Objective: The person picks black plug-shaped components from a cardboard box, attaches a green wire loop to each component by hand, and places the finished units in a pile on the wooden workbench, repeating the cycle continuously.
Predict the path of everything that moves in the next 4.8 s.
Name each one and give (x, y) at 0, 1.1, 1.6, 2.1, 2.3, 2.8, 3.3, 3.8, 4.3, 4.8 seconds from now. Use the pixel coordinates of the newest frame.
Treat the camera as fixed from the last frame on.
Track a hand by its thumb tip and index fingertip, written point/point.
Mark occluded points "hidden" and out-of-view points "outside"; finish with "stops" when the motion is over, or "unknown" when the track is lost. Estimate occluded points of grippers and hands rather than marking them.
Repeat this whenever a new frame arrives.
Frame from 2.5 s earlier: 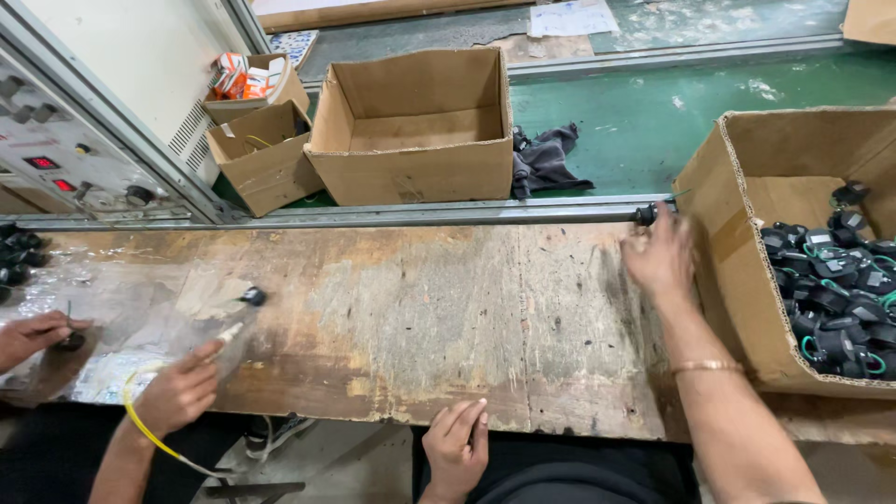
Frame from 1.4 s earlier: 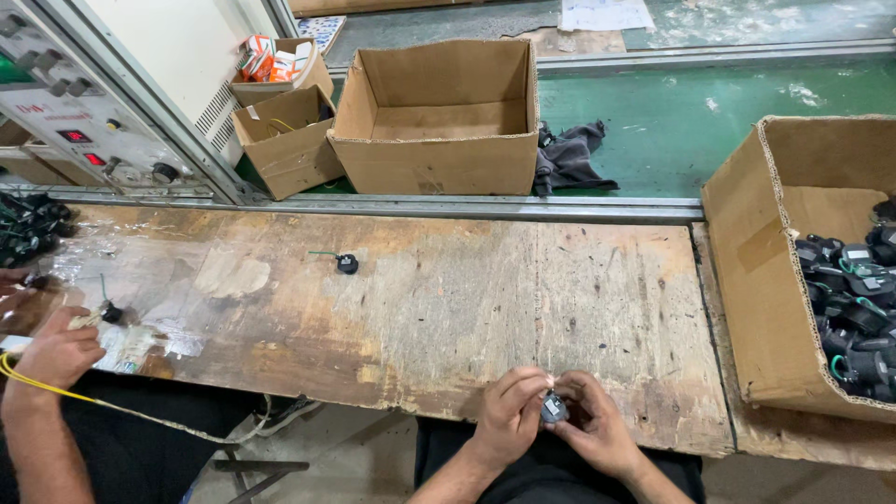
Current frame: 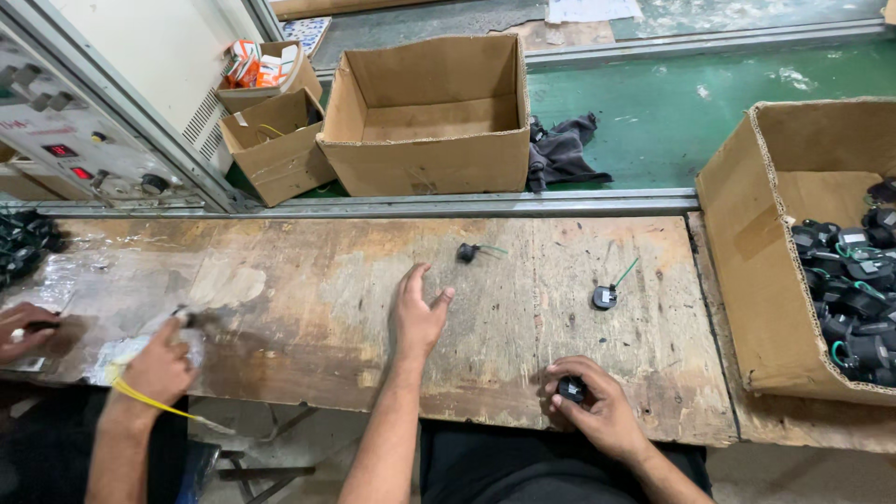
black round plug component with green wire: (182, 316) (459, 241) (600, 408) (573, 423) (617, 400) outside hidden hidden hidden hidden
black round plug component with green wire: (466, 253) (466, 253) (466, 253) (466, 253) (466, 253) (466, 253) (466, 253) (504, 311) (590, 385) (588, 391)
left hand: (452, 289)/(425, 259) (462, 233)/(465, 221) (603, 384)/(607, 371) (577, 416)/(553, 406) (553, 422)/(536, 407) (542, 388)/(536, 372) (504, 309)/(493, 276) (509, 312)/(512, 301) (582, 370)/(589, 357) (586, 383)/(572, 369)
right hand: (556, 399)/(552, 375) (566, 406)/(561, 385) (576, 417)/(572, 389) (558, 436)/(558, 408) (593, 427)/(598, 382) outside (629, 411)/(617, 386) (585, 408)/(575, 370) (565, 402)/(561, 381) (569, 400)/(571, 373)

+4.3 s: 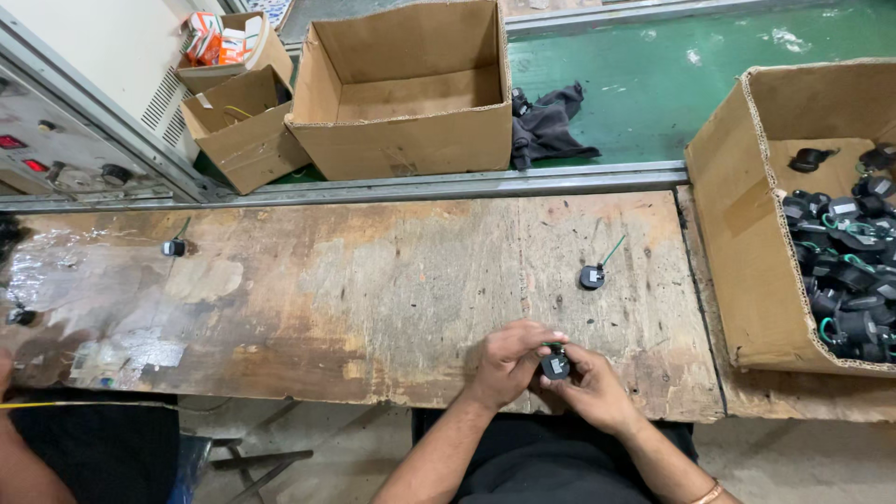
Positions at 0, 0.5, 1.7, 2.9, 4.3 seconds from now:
black round plug component with green wire: (592, 277) (592, 277) (580, 366) (565, 356) (575, 353)
left hand: (554, 349)/(561, 337) (559, 361)/(546, 348) (588, 346)/(584, 332) (552, 345)/(549, 319) (551, 346)/(554, 336)
right hand: (541, 379)/(538, 358) (545, 377)/(547, 351) (554, 364)/(557, 342) (561, 371)/(555, 337) (556, 353)/(565, 330)

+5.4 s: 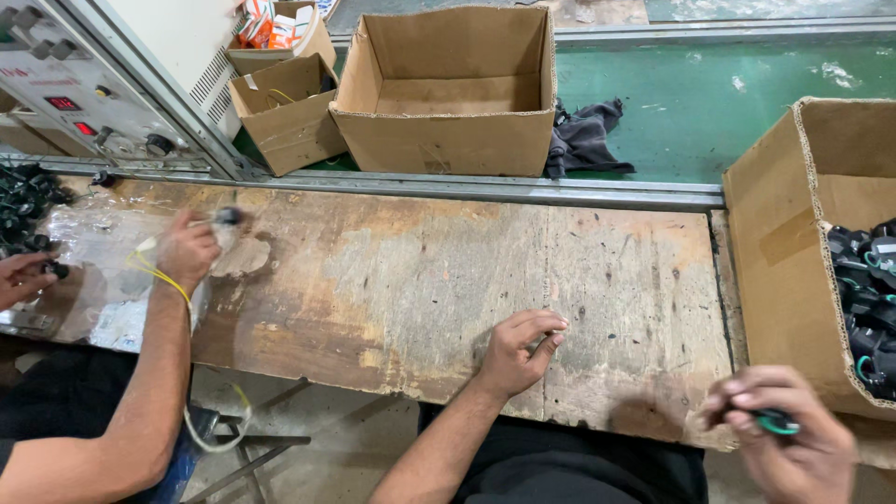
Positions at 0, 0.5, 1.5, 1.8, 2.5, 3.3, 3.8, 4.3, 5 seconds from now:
black round plug component with green wire: (228, 216) (228, 216) (576, 245) (619, 347) (610, 382) (588, 397) (614, 410) outside hidden
left hand: (560, 337)/(563, 327) (548, 323)/(549, 311) (574, 255)/(577, 232) (589, 359)/(616, 346) (592, 365)/(601, 359) (576, 387)/(587, 382) (586, 395)/(587, 367) (585, 381)/(588, 368) (576, 374)/(578, 364)
right hand: (734, 415)/(740, 400) (831, 348)/(846, 335) (581, 383)/(576, 362) (592, 371)/(601, 333) (601, 395)/(585, 386) (579, 406)/(579, 383) (602, 413)/(604, 390) (830, 387)/(848, 356) (680, 395)/(688, 380)

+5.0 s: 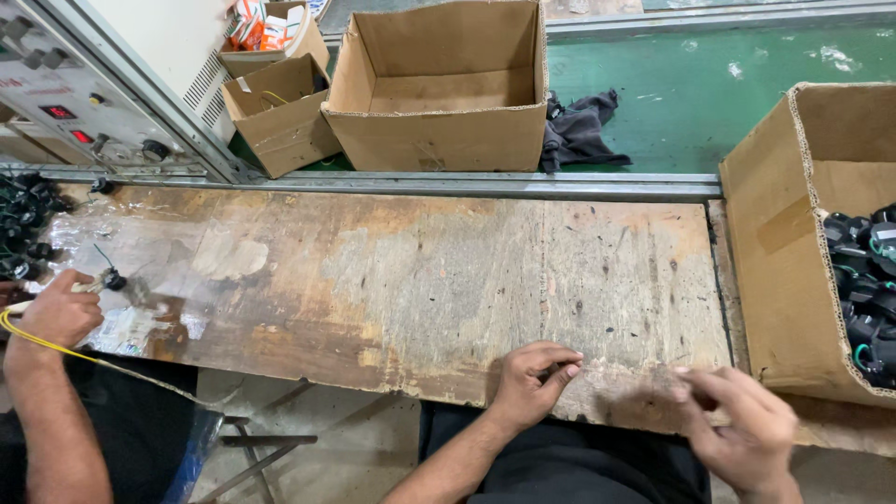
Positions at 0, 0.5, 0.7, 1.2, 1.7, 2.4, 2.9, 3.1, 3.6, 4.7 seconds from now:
black round plug component with green wire: (113, 280) (113, 280) (113, 280) (113, 280) (527, 328) (592, 390) (582, 395) (598, 392) (594, 384) (590, 389)
left hand: (576, 368)/(578, 358) (559, 356)/(558, 340) (516, 323)/(506, 298) (595, 270)/(587, 222) (541, 324)/(557, 311) (583, 381)/(595, 367) (585, 387)/(570, 379) (554, 371)/(540, 362) (536, 343)/(530, 339) (534, 344)/(530, 339)
right hand: (681, 387)/(688, 372) (584, 385)/(583, 367) (583, 390)/(582, 371) (577, 390)/(572, 376) (582, 388)/(580, 367) (578, 402)/(583, 381) (575, 401)/(576, 377) (574, 396)/(583, 376) (584, 393)/(578, 358) (573, 392)/(568, 369)

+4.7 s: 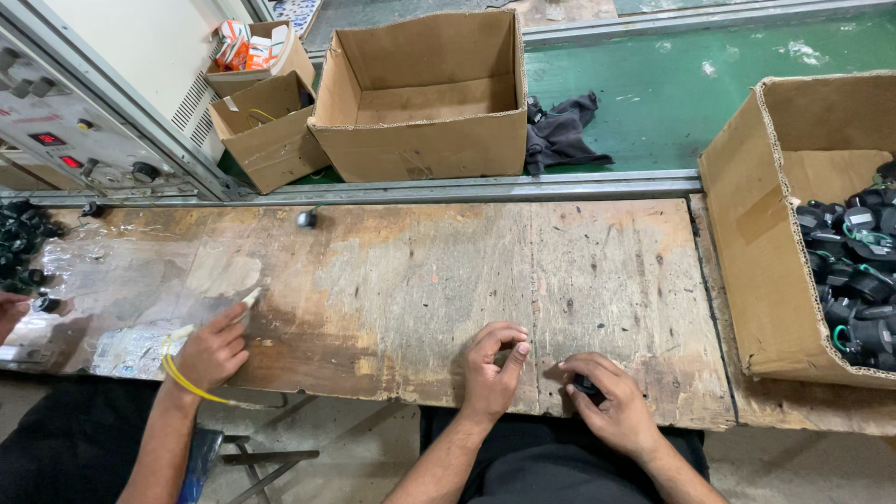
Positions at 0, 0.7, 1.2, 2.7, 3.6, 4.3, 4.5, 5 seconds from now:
black round plug component with green wire: (307, 220) (307, 220) hidden (603, 379) (592, 383) (598, 380) (607, 380) (606, 378)
left hand: (528, 343)/(524, 339) (516, 333)/(513, 327) (359, 202)/(306, 175) (589, 363)/(596, 355) (593, 388)/(565, 381) (440, 307)/(437, 302) stops

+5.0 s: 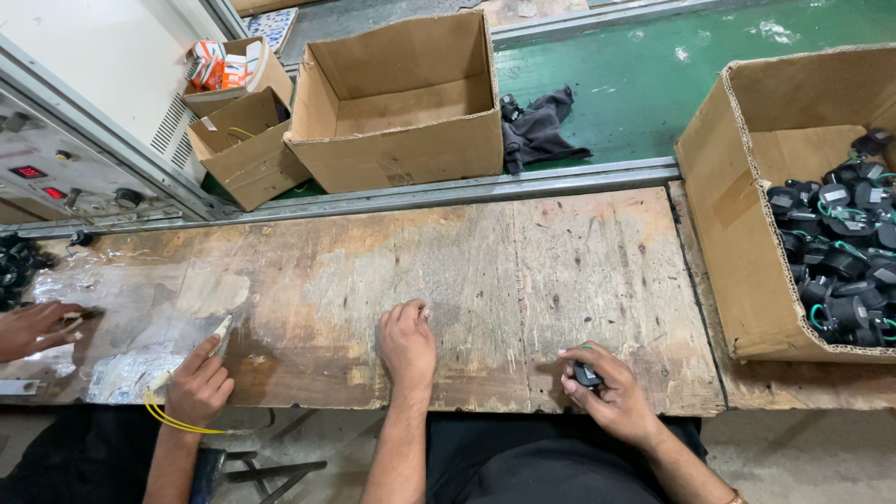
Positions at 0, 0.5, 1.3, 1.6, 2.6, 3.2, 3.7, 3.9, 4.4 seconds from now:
left hand: (423, 313)/(420, 305) (390, 317)/(391, 312) (437, 363)/(423, 333) (429, 392)/(426, 372) (422, 422)/(415, 418) (435, 387)/(430, 377) (444, 390)/(447, 374) stops
right hand: (565, 384)/(561, 357) (567, 385)/(563, 357) (568, 385)/(563, 356) (572, 384)/(568, 354) (825, 288)/(827, 271) (742, 346)/(745, 339) (595, 452)/(573, 433) (605, 411)/(585, 427) (602, 400)/(584, 420)

